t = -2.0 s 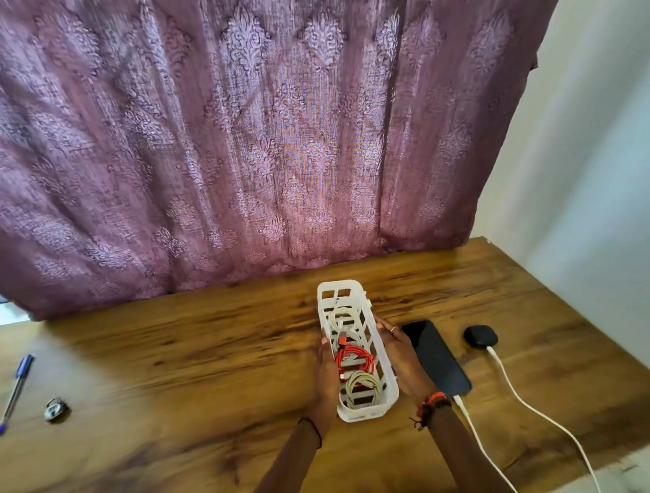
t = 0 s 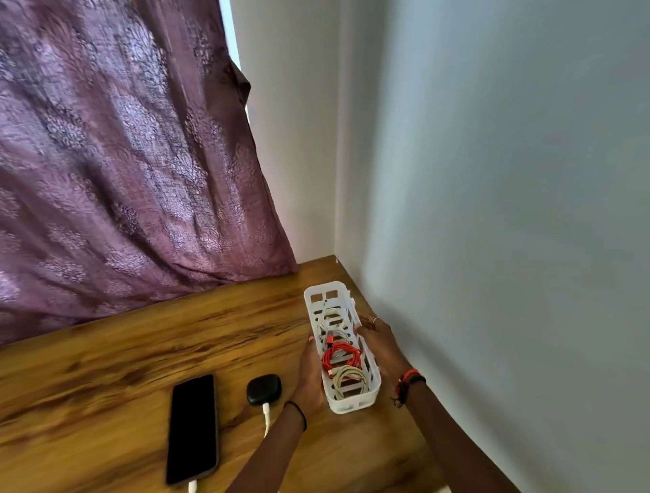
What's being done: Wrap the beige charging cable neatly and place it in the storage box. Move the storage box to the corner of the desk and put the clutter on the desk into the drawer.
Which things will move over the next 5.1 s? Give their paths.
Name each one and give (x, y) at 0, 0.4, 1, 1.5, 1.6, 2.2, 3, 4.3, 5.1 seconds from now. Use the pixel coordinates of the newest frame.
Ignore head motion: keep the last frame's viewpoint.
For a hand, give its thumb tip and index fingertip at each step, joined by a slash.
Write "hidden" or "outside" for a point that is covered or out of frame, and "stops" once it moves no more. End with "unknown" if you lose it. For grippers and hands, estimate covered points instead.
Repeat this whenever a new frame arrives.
white plastic storage box with cables: (341, 348) (343, 340) (341, 333) (337, 290) (336, 284) (338, 282) stops
right hand: (353, 328)/(347, 317) (356, 317)/(352, 312) (350, 379)/(344, 368) (351, 321)/(345, 312) (352, 312)/(346, 305) (350, 323)/(345, 306) (158, 454)/(162, 429) outside outside

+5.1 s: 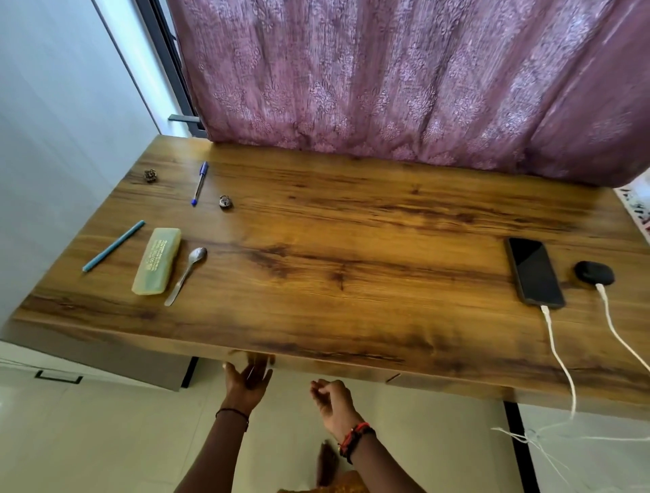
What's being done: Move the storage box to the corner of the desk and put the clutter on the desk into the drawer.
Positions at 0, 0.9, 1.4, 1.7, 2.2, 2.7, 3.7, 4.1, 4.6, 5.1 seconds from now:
wooden desk drawer: (218, 354) (239, 344) (237, 342) (235, 343) (236, 368) (195, 400) (192, 423) (181, 450) (180, 457) (173, 431)
left hand: (228, 362)/(260, 357) (222, 356)/(261, 359) (193, 345)/(217, 348) (196, 346)/(220, 347) (177, 390)/(208, 390) (208, 448)/(216, 459) (191, 439)/(192, 430) (183, 492)/(187, 474) outside/(187, 482) (172, 489)/(187, 481)
right hand: (319, 398)/(317, 385) (316, 375)/(316, 371) (319, 376)/(320, 366) (316, 376)/(318, 369) (306, 427)/(310, 408) (250, 435)/(244, 440) (218, 465)/(238, 451) outside outside outside

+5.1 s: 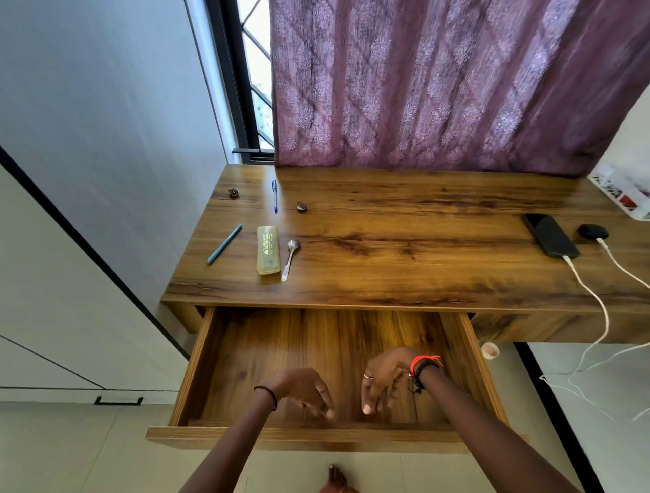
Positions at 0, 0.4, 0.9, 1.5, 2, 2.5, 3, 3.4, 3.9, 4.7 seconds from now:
metal spoon: (289, 259) (289, 259) (289, 259) (296, 269) (274, 345) (257, 365) stops
pale yellow-green plastic case: (268, 249) (268, 249) (268, 249) (268, 249) (268, 249) (268, 249) (268, 249) (269, 249) (294, 316) (297, 359)
left hand: (328, 410)/(333, 408) (276, 280)/(281, 286) (240, 262)/(241, 261) (243, 264)/(245, 261) stops
right hand: (367, 414)/(368, 412) (334, 312)/(336, 312) (297, 258)/(299, 261) (294, 257)/(298, 262) (265, 328)/(265, 323) (258, 351)/(252, 343) (262, 307)/(267, 312) (252, 250)/(277, 255) (264, 316)/(291, 301) (273, 328)/(283, 331)

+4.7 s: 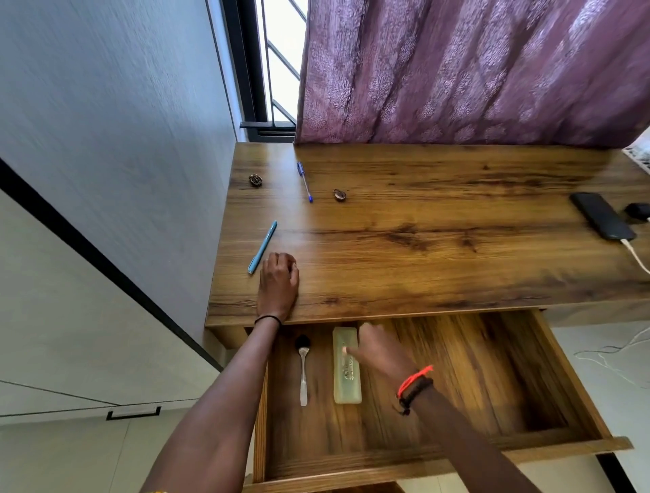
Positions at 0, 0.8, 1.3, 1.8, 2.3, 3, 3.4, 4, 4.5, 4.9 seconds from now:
light blue pen: (262, 247) (268, 250) (354, 267) (391, 372) (389, 371) (386, 360) stops
clear ballpoint pen with blue cap: (305, 182) (305, 182) (305, 182) (305, 182) (305, 182) (305, 182) (303, 176) (323, 191) (417, 369) (420, 369)
left hand: (293, 266)/(292, 263) (293, 264)/(289, 258) (293, 266)/(291, 264) (293, 268)/(292, 265) (291, 269)/(290, 266) (294, 249)/(288, 241) stops
right hand: (345, 349)/(356, 351) (277, 233)/(271, 238) (355, 275)/(359, 273) (395, 383)/(403, 379) (399, 371)/(406, 367) (337, 212)/(336, 215) (302, 185)/(309, 186) (323, 211)/(326, 207) (430, 393)/(430, 383) (427, 394)/(419, 380)

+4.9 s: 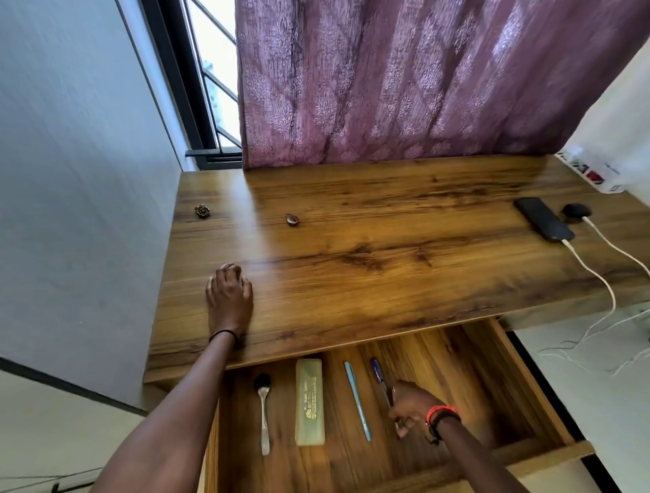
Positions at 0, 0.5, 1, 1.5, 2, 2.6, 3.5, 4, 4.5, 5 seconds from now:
small dark ornate trinket: (202, 211) (202, 211) (202, 211) (200, 204) (241, 228) (364, 325) (420, 371) (426, 368) (431, 374) (431, 374)
small round shiny metal trinket: (291, 220) (291, 220) (291, 220) (287, 217) (323, 250) (410, 321) (479, 361) (472, 358) (461, 362) (473, 376)
left hand: (243, 280)/(239, 272) (241, 275)/(236, 270) (220, 222)/(218, 203) (210, 217)/(207, 205) (249, 239)/(244, 220) (372, 332)/(371, 307) (411, 370)/(403, 345) (417, 379)/(404, 350) (405, 378)/(389, 354) (403, 388)/(388, 367)
right hand: (395, 421)/(387, 406) (363, 365)/(372, 366) (313, 222)/(305, 222) (294, 222)/(287, 222) (318, 254)/(318, 245) (396, 323)/(398, 309) (454, 366)/(449, 346) (446, 363)/(440, 343) (437, 361)/(427, 342) (447, 380)/(437, 374)

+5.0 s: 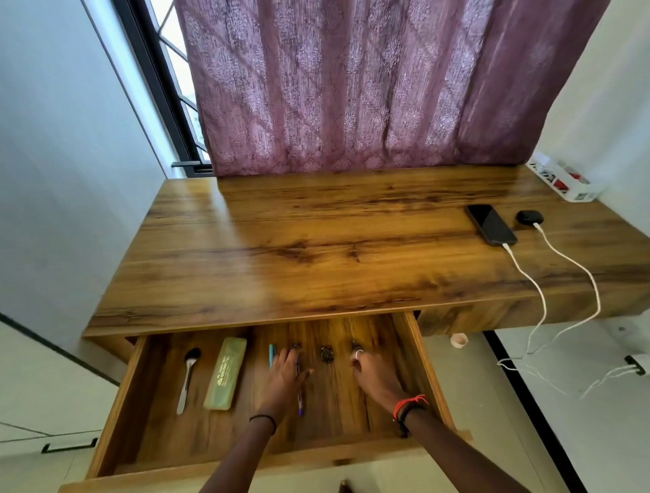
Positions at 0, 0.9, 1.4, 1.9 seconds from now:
wooden desk drawer: (274, 398) (278, 405) (279, 378) (279, 354)
left hand: (310, 367)/(303, 349) (272, 473)/(264, 446) (273, 420)/(255, 425) (242, 364)/(255, 364)
right hand: (356, 365)/(349, 360) (338, 454)/(343, 430) (337, 406)/(344, 415) (359, 370)/(358, 355)

